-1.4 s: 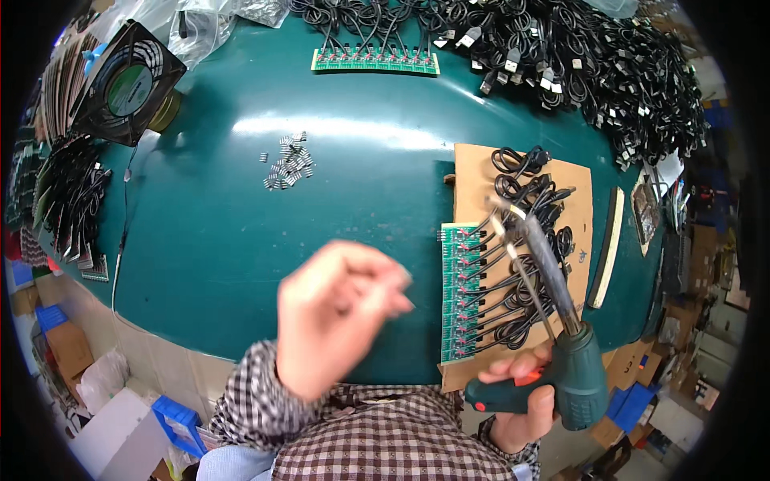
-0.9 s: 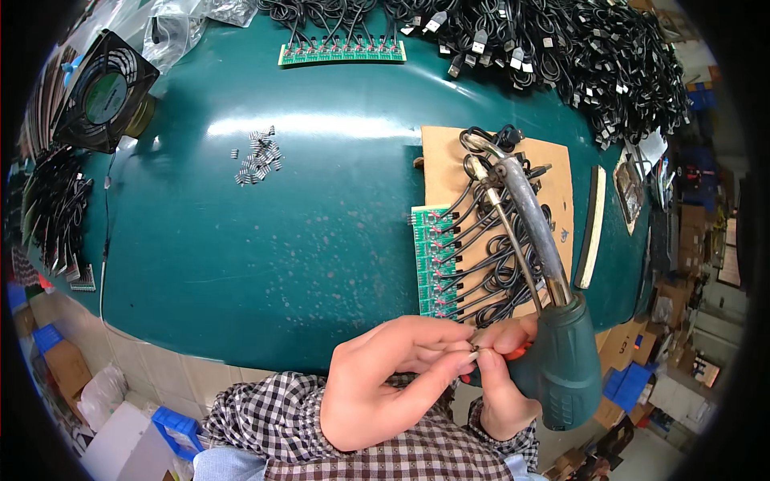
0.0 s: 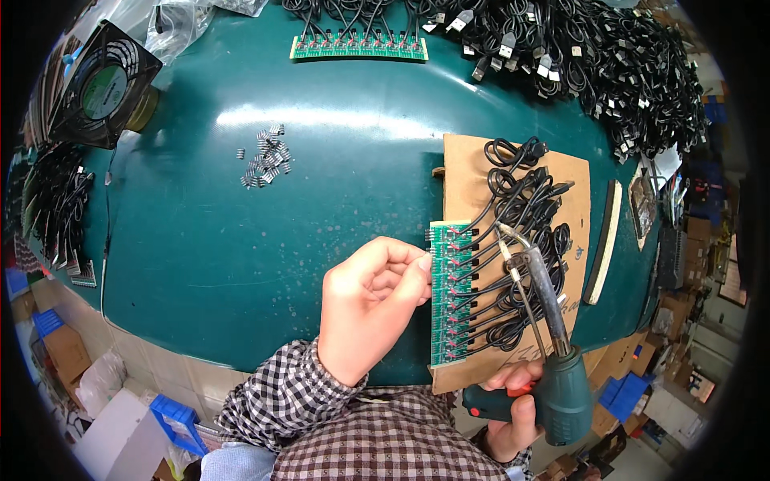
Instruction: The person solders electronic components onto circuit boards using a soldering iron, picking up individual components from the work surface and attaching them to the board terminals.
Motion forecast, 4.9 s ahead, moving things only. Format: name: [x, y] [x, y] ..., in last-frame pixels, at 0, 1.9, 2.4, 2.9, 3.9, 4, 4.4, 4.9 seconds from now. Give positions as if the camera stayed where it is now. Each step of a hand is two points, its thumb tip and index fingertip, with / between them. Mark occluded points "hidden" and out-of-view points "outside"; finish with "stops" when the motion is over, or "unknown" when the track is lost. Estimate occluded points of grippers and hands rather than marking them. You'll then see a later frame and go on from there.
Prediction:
green soldering gun: [561, 358] [528, 356] [529, 359] [536, 360] [528, 363] [527, 363] [534, 365] [563, 353]
right hand: [525, 399]/[537, 358] [507, 401]/[510, 360] [508, 405]/[510, 367] [515, 402]/[516, 366] [505, 407]/[506, 372] [505, 408]/[505, 373] [514, 411]/[511, 377] [547, 397]/[534, 361]

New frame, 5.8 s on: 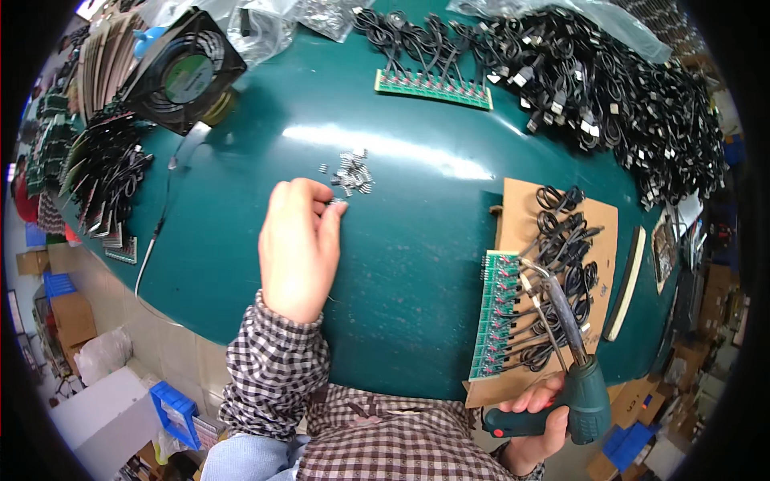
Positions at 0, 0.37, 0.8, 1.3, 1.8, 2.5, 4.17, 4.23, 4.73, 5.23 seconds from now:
green soldering gun: [581, 368] [579, 364] [572, 361] [580, 347] [598, 364] [579, 392] [551, 395] [549, 395] stops
small black pin header: [336, 201] [340, 200] [374, 220] [512, 373] [520, 383] [479, 285] stops
left hand: [334, 208]/[322, 200] [333, 210]/[332, 208] [365, 225]/[372, 214] [491, 378]/[489, 351] [502, 395]/[505, 380] [474, 292]/[473, 293] stops
right hand: [568, 409]/[556, 378] [565, 403]/[554, 369] [558, 402]/[546, 366] [508, 382]/[537, 356] [518, 390]/[561, 364] [547, 425]/[560, 388] [529, 431]/[529, 396] [527, 431]/[529, 394] [526, 429]/[527, 396] [525, 427]/[518, 404]

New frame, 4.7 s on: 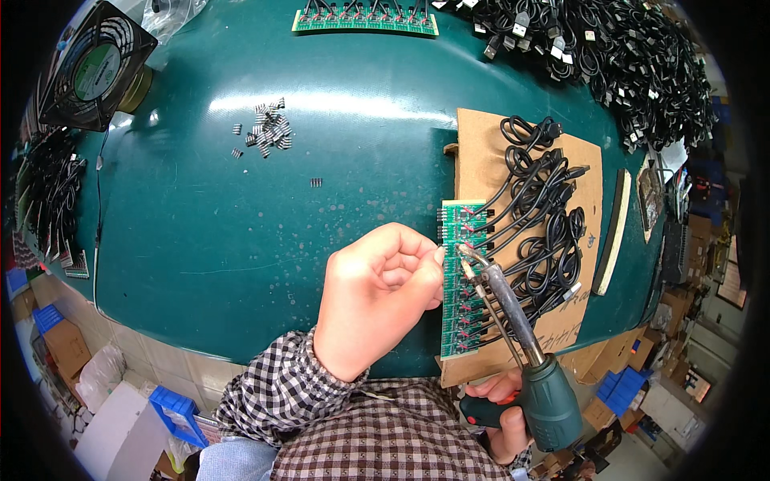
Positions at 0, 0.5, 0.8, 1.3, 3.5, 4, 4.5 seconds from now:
green soldering gun: [538, 367] [536, 365] [534, 363] [532, 369] [543, 370] [546, 368] [564, 354]
left hand: [438, 257]/[435, 258] [439, 257]/[436, 258] [438, 258]/[438, 257] [438, 258]/[438, 257] [437, 259]/[438, 259] [431, 261]/[433, 257] [309, 188]/[300, 178]
right hand: [515, 412]/[513, 368] [513, 410]/[504, 380] [510, 406]/[496, 391] [508, 411]/[493, 398] [524, 415]/[515, 379] [526, 412]/[517, 374] [547, 401]/[538, 355]

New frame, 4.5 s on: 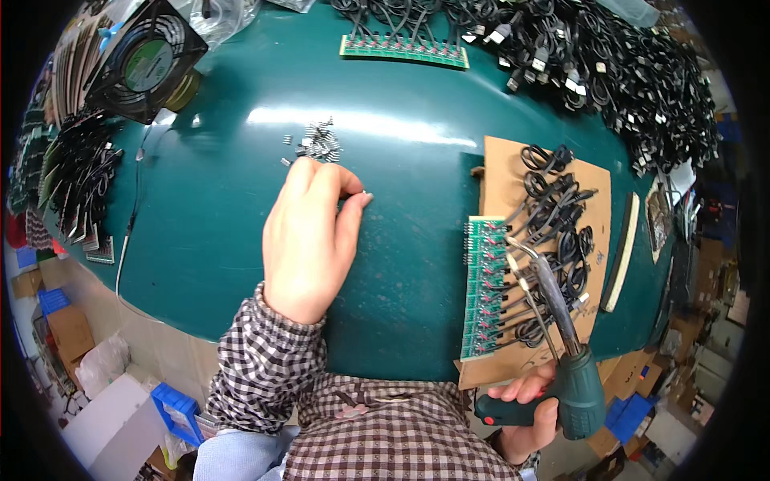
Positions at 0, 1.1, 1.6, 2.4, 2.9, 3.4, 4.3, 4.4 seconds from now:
green soldering gun: [573, 358] [575, 342] [577, 368] [550, 380] [545, 377] stops
small black pin header: [363, 192] [496, 373] [464, 272] stops
left hand: [354, 198]/[348, 188] [478, 387]/[484, 374] [461, 278]/[458, 279] stops
right hand: [557, 400]/[548, 361] [497, 376]/[525, 358] [544, 404]/[555, 365] [530, 419]/[526, 381] [524, 417]/[517, 385] [520, 416]/[503, 408] [521, 416]/[507, 400] [522, 416]/[507, 401]

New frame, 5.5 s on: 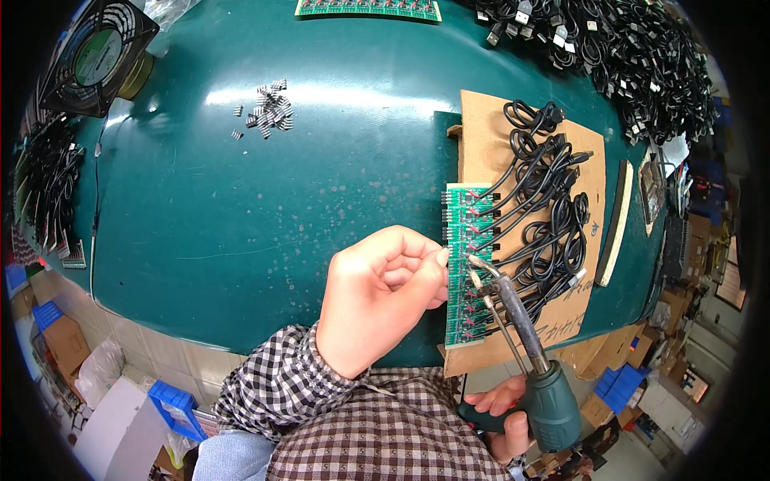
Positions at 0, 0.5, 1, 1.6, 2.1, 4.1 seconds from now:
green soldering gun: [543, 374] [569, 349] [567, 346] [584, 333] [582, 335] [534, 371]
small black pin header: [266, 132] [266, 132] [263, 145] [508, 373] [498, 366] [447, 265]
left hand: [442, 257]/[444, 256] [257, 170]/[246, 152] [257, 153]/[249, 151] [484, 385]/[494, 372] [478, 380]/[486, 365] [440, 274]/[439, 269]
right hand: [523, 416]/[514, 384] [554, 394]/[543, 354] [554, 395]/[537, 350] [506, 376]/[541, 340] [494, 374]/[534, 348] [519, 414]/[500, 391]

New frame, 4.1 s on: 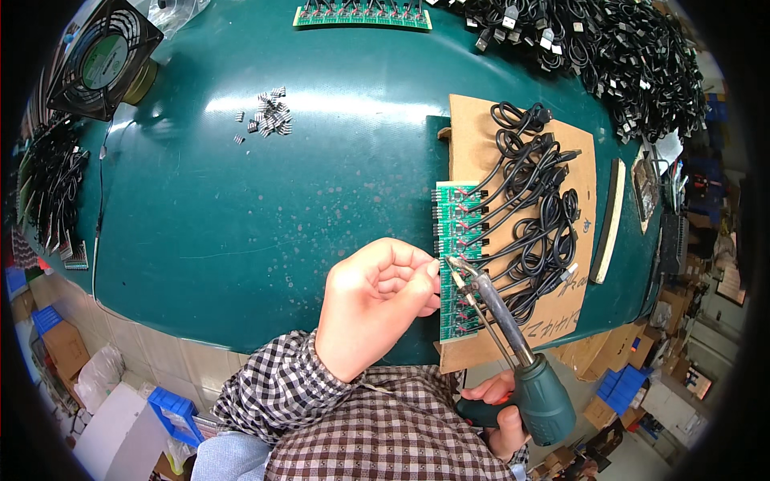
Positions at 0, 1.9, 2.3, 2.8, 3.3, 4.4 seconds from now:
green soldering gun: [529, 367] [527, 375] [539, 377] [571, 345] [568, 337] [560, 349]
small black pin header: [239, 139] [239, 139] [239, 139] [239, 139] [240, 134] [494, 369]
right hand: [514, 409]/[496, 388] [512, 415]/[503, 387] [517, 422]/[510, 383] [562, 389]/[542, 355] [559, 388]/[539, 349] [486, 361]/[500, 351]

